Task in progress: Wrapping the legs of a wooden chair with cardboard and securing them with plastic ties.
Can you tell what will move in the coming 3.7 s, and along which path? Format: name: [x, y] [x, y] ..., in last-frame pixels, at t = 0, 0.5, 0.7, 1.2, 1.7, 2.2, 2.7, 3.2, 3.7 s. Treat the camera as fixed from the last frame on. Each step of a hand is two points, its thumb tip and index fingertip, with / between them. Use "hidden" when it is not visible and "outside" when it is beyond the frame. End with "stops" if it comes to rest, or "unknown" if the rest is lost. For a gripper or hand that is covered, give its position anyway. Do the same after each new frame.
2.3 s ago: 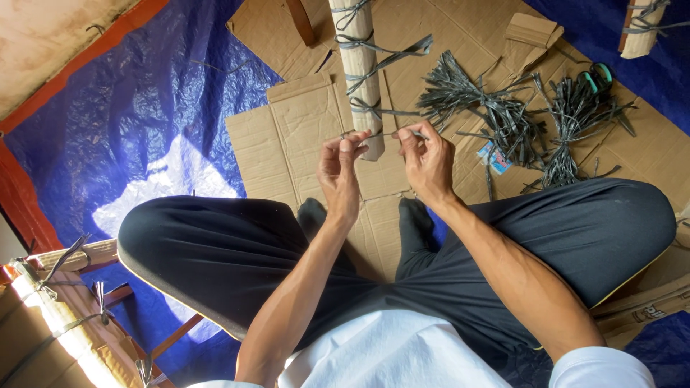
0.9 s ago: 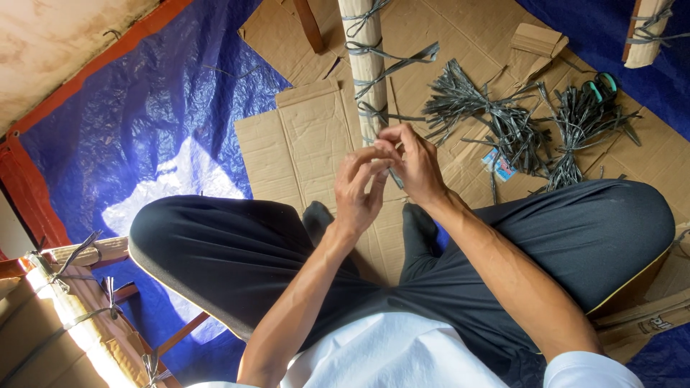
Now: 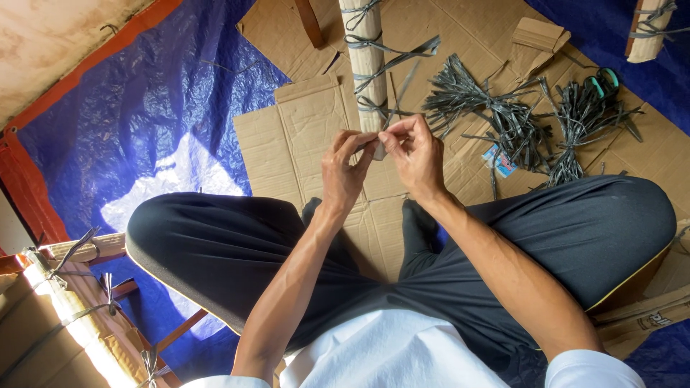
carved wooden armchair: [365, 59] [365, 59] [365, 59] [365, 59] [365, 59] [365, 59] [365, 59] outside outside
large bundle of gray plastic ties: [489, 108] [489, 108] [489, 108] [489, 108] [489, 108] [489, 108] [489, 108] [489, 108] [600, 88]
smaller bundle of gray plastic ties: [574, 131] [574, 131] [574, 131] [574, 131] [574, 131] [574, 131] [574, 131] [610, 110] [610, 183]
green-handled scissors: [605, 86] [605, 86] [605, 86] [605, 86] [605, 86] [605, 86] [605, 86] [605, 86] [636, 74]
left hand: [375, 144]/[374, 132] [377, 148]/[376, 135] [374, 148]/[364, 133] [382, 155]/[368, 142] [383, 154]/[376, 152] [372, 155]/[365, 152] [373, 133]/[345, 104] [392, 129]/[364, 100] [375, 125]/[345, 97]
right hand: [382, 133]/[392, 129] [387, 146]/[386, 132] [385, 147]/[389, 142] [377, 140]/[383, 147] [377, 142]/[385, 148] [391, 131]/[398, 138] [456, 79]/[472, 65] [536, 118]/[573, 83] [565, 117]/[589, 110]

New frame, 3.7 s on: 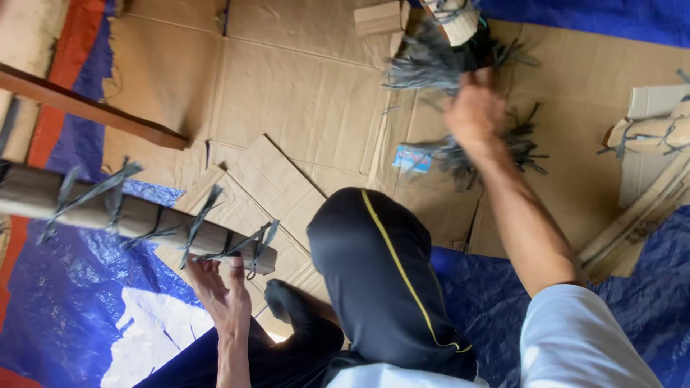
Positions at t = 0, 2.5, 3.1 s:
carved wooden armchair: [97, 199] [165, 297] [184, 380]
green-handled scissors: [481, 32] [465, 222] hidden
left hand: [240, 255]/[197, 241] [347, 231]/[325, 221] [338, 238]/[326, 218]
right hand: [444, 98]/[463, 79] [669, 85]/outside [626, 225]/outside

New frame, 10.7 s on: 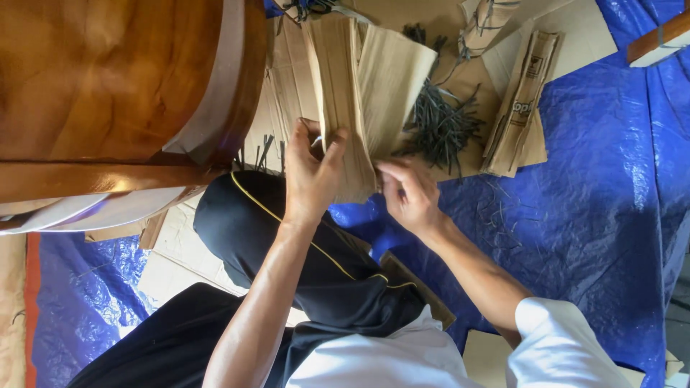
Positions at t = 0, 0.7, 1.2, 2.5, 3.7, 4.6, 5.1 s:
carved wooden armchair: [129, 102] [129, 102] [129, 102] outside outside outside outside
large bundle of gray plastic ties: [437, 113] [423, 79] [419, 69] outside hidden hidden hidden
folded corrugated cardboard piece: [337, 106] [318, 158] [142, 277] outside outside outside outside
folded corrugated cardboard piece: [390, 92] [379, 127] [182, 298] outside outside outside outside
left hand: [341, 132]/[330, 134] [312, 180]/[315, 152] [137, 329]/[158, 285] outside outside outside outside
right hand: [391, 168]/[385, 160] [370, 100]/[404, 83] [427, 82]/[452, 81] unknown

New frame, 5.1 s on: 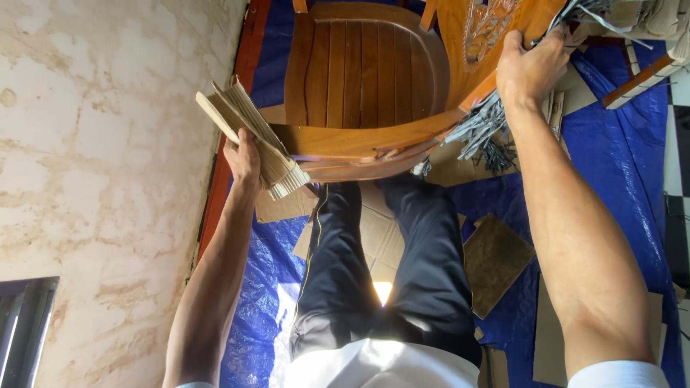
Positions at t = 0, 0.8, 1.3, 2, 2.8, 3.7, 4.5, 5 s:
carved wooden armchair: [399, 86] [414, 68] stops
large bundle of gray plastic ties: [512, 92] [386, 49] [362, 33] [373, 45] [378, 63] [394, 85] stops
folded corrugated cardboard piece: [243, 140] [302, 97] [285, 79] [305, 82] [323, 88] [315, 88] [306, 86] [369, 117]
folded corrugated cardboard piece: [267, 135] [328, 98] [304, 73] [327, 84] [347, 94] [336, 80] [360, 60] [378, 88]
left hand: [242, 129]/[251, 130] [301, 88]/[300, 82] [281, 75]/[285, 72] [302, 87]/[296, 76] [324, 79]/[328, 82] [315, 73]/[319, 66] [304, 75]/[302, 58] [380, 121]/[393, 80]
right hand: [517, 36]/[539, 29] [364, 58]/[371, 58] [380, 55]/[385, 53] [385, 75]/[387, 62] [400, 96]/[385, 87] [346, 89]/[357, 78] [375, 91]/[383, 50] [416, 102]/[417, 91]

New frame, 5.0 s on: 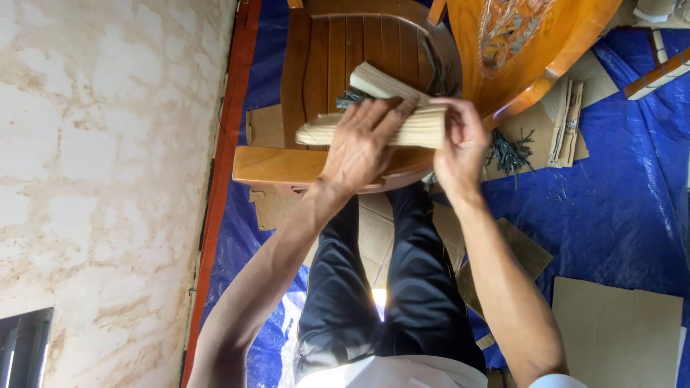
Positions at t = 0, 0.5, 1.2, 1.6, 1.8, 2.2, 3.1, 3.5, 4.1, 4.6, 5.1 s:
large bundle of gray plastic ties: [399, 103] [399, 103] [399, 103] [399, 103] [399, 103] [385, 84] [415, 75] [406, 73] [400, 81] stops
folded corrugated cardboard piece: [377, 127] [403, 149] [425, 149] [421, 149] [422, 155] [422, 157] [422, 152] [409, 154] stops
left hand: [391, 136]/[407, 92] [399, 160]/[425, 131] [418, 160]/[409, 131] [412, 168]/[401, 136] [413, 166]/[397, 147] [414, 159]/[401, 136] [417, 169]/[403, 132] [379, 78]/[368, 79] [358, 77]/[354, 83] [353, 80]/[348, 82] [343, 76]/[342, 75]
right hand: [432, 114]/[434, 101] [461, 148]/[480, 133] [473, 148]/[480, 145] [444, 140]/[452, 125] [415, 85]/[418, 84] [380, 113]/[389, 99] [408, 98]/[421, 98] [404, 103]/[407, 89] [400, 103]/[409, 97] stops

